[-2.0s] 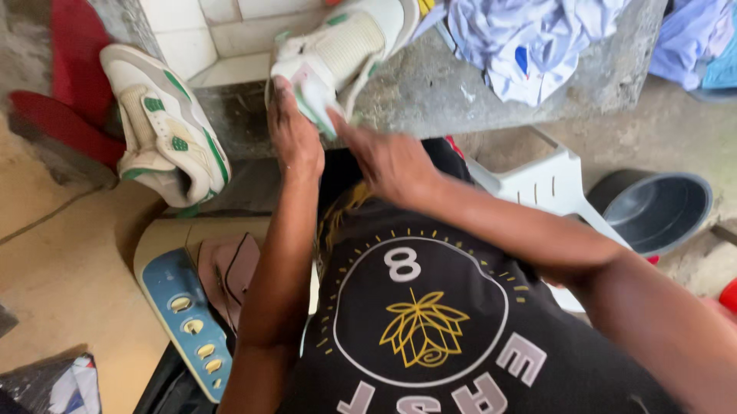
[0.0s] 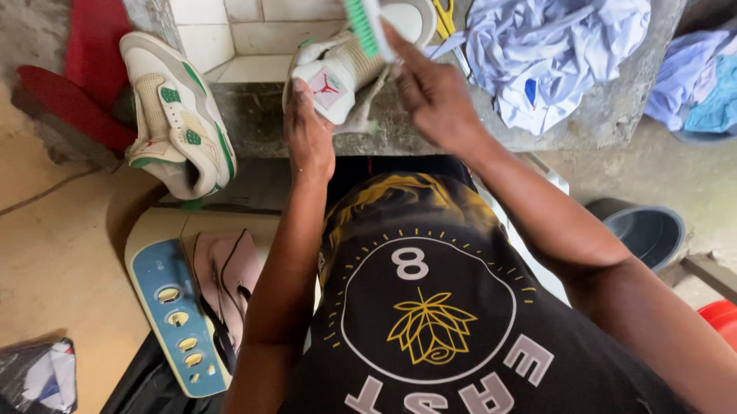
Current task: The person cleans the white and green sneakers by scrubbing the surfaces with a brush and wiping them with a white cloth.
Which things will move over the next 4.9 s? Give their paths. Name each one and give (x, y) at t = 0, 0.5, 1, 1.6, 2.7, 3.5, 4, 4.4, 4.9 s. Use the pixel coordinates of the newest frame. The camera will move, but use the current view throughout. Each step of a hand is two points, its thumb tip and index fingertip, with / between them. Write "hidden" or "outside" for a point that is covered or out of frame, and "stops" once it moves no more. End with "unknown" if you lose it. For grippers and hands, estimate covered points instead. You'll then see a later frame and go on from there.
white and green sneaker: (351, 58) (367, 85) (361, 85) (370, 65) (369, 64) (373, 63) (374, 60) (367, 75) (356, 125)
green and white scrub brush: (372, 29) hidden hidden (327, 87) (358, 75) (342, 97) (340, 50) (421, 54) (445, 42)
left hand: (297, 92)/(309, 79) (318, 93)/(335, 88) (315, 87)/(337, 91) (306, 91)/(317, 83) (302, 85)/(322, 78) (307, 84)/(316, 74) (299, 82)/(312, 73) (315, 81)/(324, 68) (302, 92)/(310, 90)

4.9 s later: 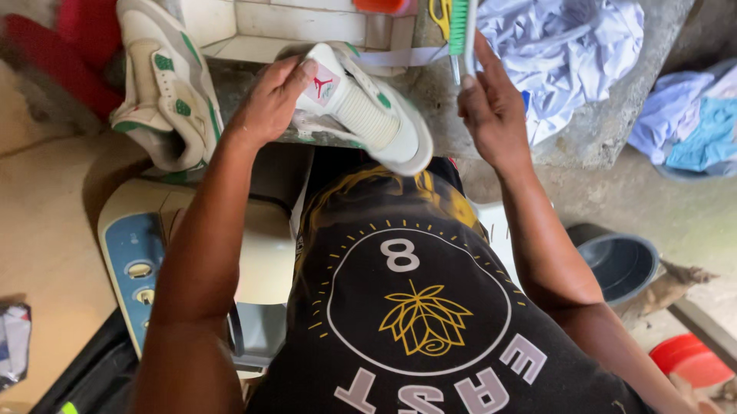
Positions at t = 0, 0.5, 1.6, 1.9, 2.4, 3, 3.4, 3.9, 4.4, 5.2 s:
white and green sneaker: (363, 109) (349, 111) (330, 105) (326, 95) (326, 83) (324, 91) (333, 91) (317, 95) (324, 94) (338, 86)
green and white scrub brush: (465, 32) (444, 35) outside outside (289, 101) (325, 95) (321, 97) outside outside (287, 102)
left hand: (311, 66)/(319, 67) (311, 51)/(319, 71) (265, 83)/(277, 89) (267, 93)/(282, 91) (256, 95)/(280, 89) (262, 96)/(285, 101) (271, 95)/(289, 97) (275, 102)/(280, 105) (266, 104)/(286, 101) (283, 115)/(299, 106)
right hand: (467, 80)/(479, 34) (452, 81)/(460, 35) outside outside (352, 119)/(307, 101) (367, 111)/(320, 92) (369, 109)/(318, 94) outside outside (347, 110)/(300, 100)

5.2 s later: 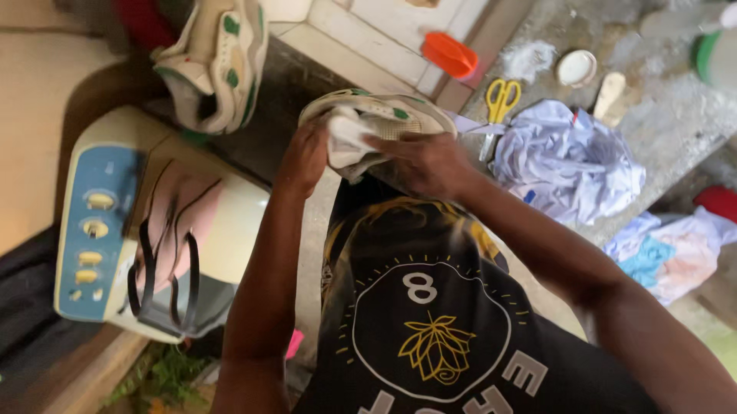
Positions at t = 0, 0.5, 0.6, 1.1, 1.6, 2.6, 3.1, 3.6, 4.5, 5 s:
white and green sneaker: (380, 124) (382, 131) (374, 140) (378, 134) (379, 128) (376, 136) (382, 137) (379, 142) (386, 138) (385, 139)
green and white scrub brush: (351, 133) (347, 159) (376, 161) (373, 155) (350, 133) (388, 152) (372, 149) (390, 172) (380, 166) (397, 155)
left hand: (319, 127)/(333, 123) (325, 122)/(343, 125) (327, 124)/(345, 128) (326, 122)/(343, 120) (332, 129)/(343, 124) (333, 129)/(351, 126) (338, 132)/(352, 126) (335, 129)/(349, 119) stops
right hand: (398, 162)/(367, 139) (403, 177)/(365, 157) (417, 173)/(381, 156) (416, 168)/(382, 148) (397, 161)/(368, 137) (419, 172)/(387, 149) (405, 165)/(379, 144) (425, 181)/(394, 163) (407, 182)/(380, 162) (427, 174)/(400, 150)

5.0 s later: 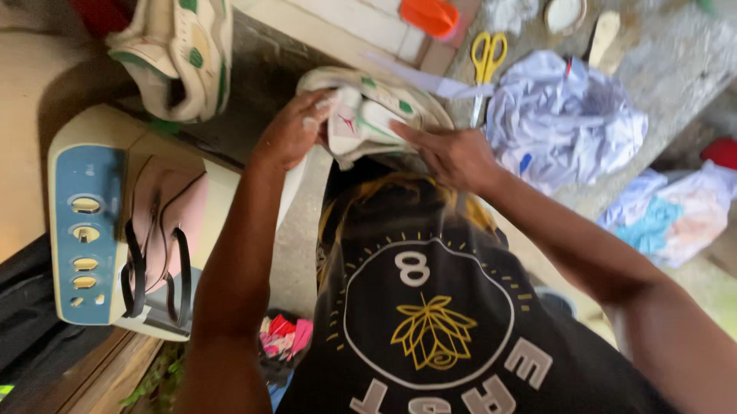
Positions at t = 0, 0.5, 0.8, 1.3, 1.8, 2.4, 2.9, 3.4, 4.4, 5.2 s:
white and green sneaker: (375, 112) (376, 115) (373, 111) (383, 111) (383, 115) (365, 119) (370, 127) (323, 94) (317, 105) (335, 103)
green and white scrub brush: (383, 123) (393, 126) (375, 138) (512, 129) (667, 40) (618, 38) stops
white cloth: (564, 121) (564, 121) (564, 121) (564, 121) (564, 121) (571, 127) (559, 167) (418, 139) (425, 130) (435, 132)
left hand: (326, 106)/(338, 95) (326, 111)/(339, 100) (323, 104)/(335, 95) (350, 149)/(342, 100) (336, 146)/(342, 109) (327, 146)/(326, 105) (340, 140)/(334, 111) (342, 143)/(353, 126) (350, 145)/(358, 115) (347, 141)/(355, 104)
right hand: (422, 144)/(390, 120) (425, 160)/(395, 126) (417, 159)/(387, 136) (516, 155)/(525, 121) (657, 75)/(660, 59) (548, 159)/(581, 116) (588, 174)/(578, 139) (349, 156)/(344, 110) (353, 144)/(338, 98) (381, 157)/(360, 134)

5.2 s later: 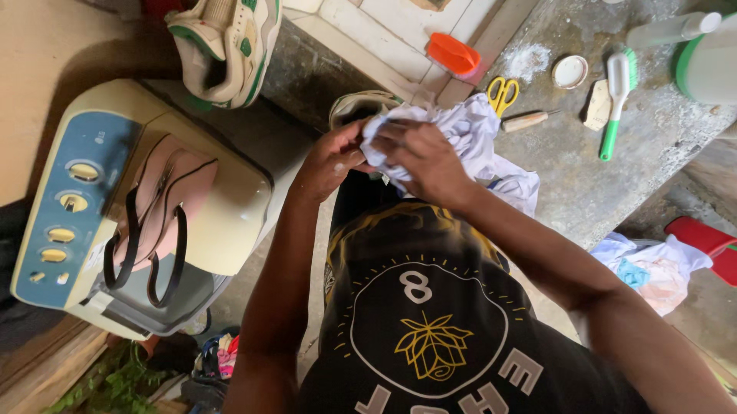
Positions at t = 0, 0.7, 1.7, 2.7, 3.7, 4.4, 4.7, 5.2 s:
white and green sneaker: (359, 113) (370, 122) (367, 125) (331, 108) (384, 124) (377, 109) stops
white cloth: (455, 147) (455, 146) (510, 177) (510, 170) (569, 189) stops
left hand: (365, 149)/(376, 118) (368, 134)/(362, 112) (313, 116)/(323, 109) (293, 96)/(298, 101) (353, 50)/(391, 90) (316, 70)/(359, 80) (310, 74)/(354, 80) (322, 71)/(360, 80)
right hand: (398, 166)/(385, 140) (415, 165)/(395, 144) (518, 195)/(505, 173) (518, 199)/(508, 178) (441, 201)/(447, 185) (585, 261)/(584, 268) (594, 263)/(595, 269) (629, 193)/(634, 191)

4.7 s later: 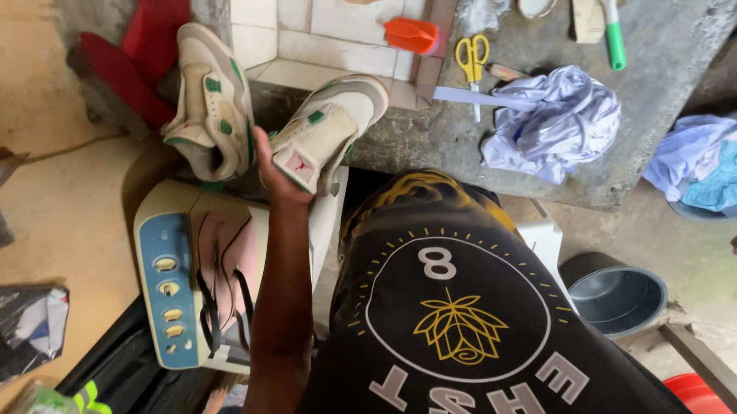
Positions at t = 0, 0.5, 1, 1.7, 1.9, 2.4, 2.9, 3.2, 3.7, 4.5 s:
white and green sneaker: (325, 131) (330, 131) (345, 123) (344, 131) (337, 128) (335, 131) (342, 128) (343, 136) (345, 141) (291, 138)
green and white scrub brush: (614, 34) (614, 34) outside outside outside outside (460, 61) (395, 100) (349, 114) (338, 84)
left hand: (255, 134)/(301, 117) (262, 127)/(308, 114) (277, 106)/(332, 96) (275, 128)/(324, 111) (269, 131)/(317, 112) (266, 130)/(312, 118) (273, 126)/(308, 113) (273, 134)/(327, 116) (280, 135)/(329, 116) (211, 189)/(242, 132)
right hand: (643, 184)/(649, 189) (636, 96)/(643, 91) (633, 18)/(645, 17) outside (586, 18)/outside (572, 39)/outside (450, 125)/(438, 81) (429, 143)/(408, 112) (392, 143)/(360, 111) (414, 80)/(401, 41)

